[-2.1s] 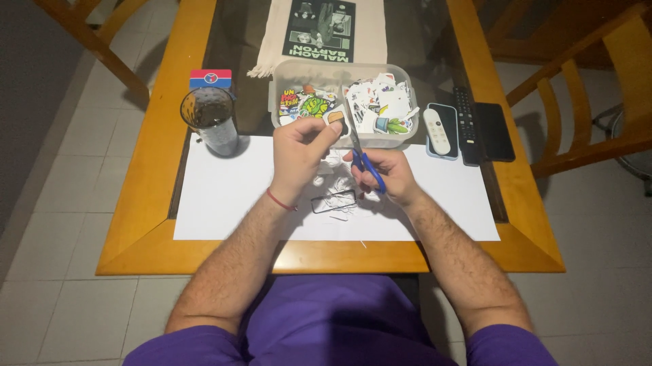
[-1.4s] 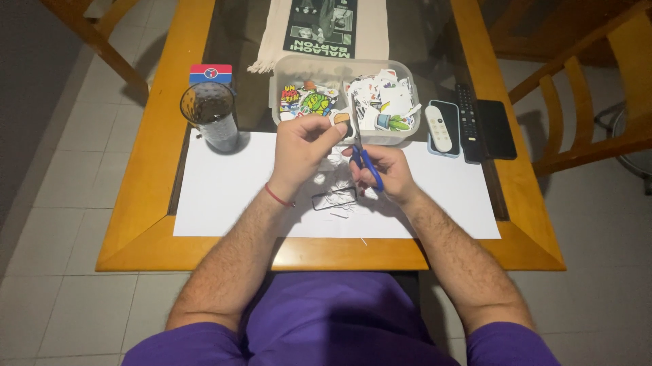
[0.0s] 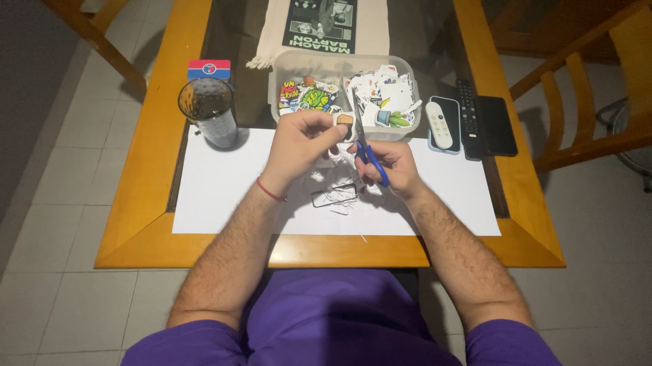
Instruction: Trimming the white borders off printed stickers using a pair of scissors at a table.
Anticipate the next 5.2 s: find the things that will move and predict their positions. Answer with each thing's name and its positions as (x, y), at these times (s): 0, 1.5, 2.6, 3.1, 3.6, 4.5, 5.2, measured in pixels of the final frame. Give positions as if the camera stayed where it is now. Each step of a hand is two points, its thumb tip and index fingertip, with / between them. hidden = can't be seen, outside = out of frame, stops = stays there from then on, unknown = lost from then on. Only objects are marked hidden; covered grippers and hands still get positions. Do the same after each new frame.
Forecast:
black and orange sticker: (344, 124) (334, 112) (339, 116) (333, 113) (333, 113) (341, 113) (339, 111)
left hand: (346, 130)/(341, 133) (335, 117)/(334, 112) (338, 120)/(337, 123) (333, 116)/(335, 119) (339, 119)/(338, 120) (341, 121)/(341, 131) (336, 118)/(337, 128)

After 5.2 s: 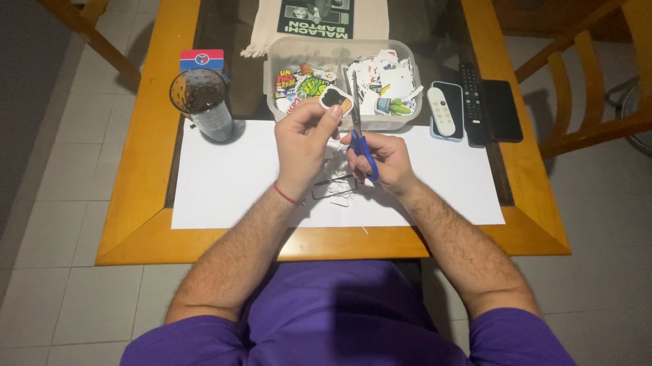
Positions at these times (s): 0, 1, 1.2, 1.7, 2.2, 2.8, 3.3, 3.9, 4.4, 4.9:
blue-handled scissors: (359, 138) (366, 145) (366, 145) (385, 135) (443, 98) (460, 83) (462, 82) (456, 84) (467, 75) (433, 92)
black and orange sticker: (336, 100) (330, 104) (330, 105) (339, 117) (352, 130) (325, 106) (307, 90) stops
left hand: (333, 108)/(334, 117) (331, 111)/(324, 122) (332, 113)/(326, 123) (340, 125)/(331, 135) (350, 143)/(349, 135) (310, 93)/(307, 80) (385, 85)/(370, 74) (393, 83)/(374, 77) (388, 55)/(391, 59) (380, 133)/(373, 129)
right hand: (353, 160)/(344, 146) (363, 164)/(356, 150) (364, 168)/(357, 150) (376, 163)/(374, 146) (432, 124)/(418, 105) (447, 101)/(437, 87) (449, 99)/(438, 85) (445, 100)/(434, 85) (454, 86)/(444, 75) (400, 112)/(415, 90)

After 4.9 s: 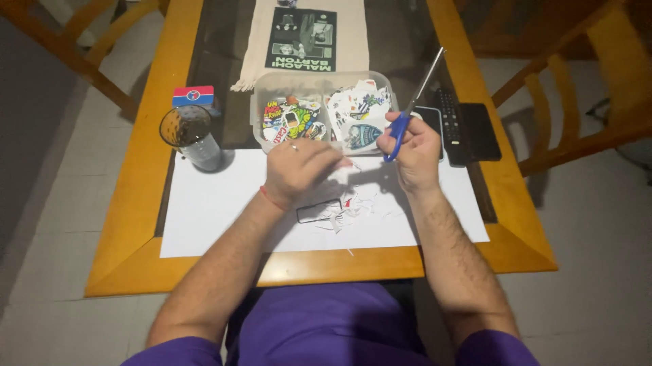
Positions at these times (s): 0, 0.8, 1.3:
blue-handled scissors: (404, 117) (374, 136) (363, 136)
blue shield sticker: (337, 153) (342, 147) (328, 127)
left hand: (351, 158)/(345, 154) (332, 141)/(329, 156) (329, 137)/(320, 157)
right hand: (375, 136)/(389, 116) (351, 162)/(360, 137) (349, 155)/(348, 138)

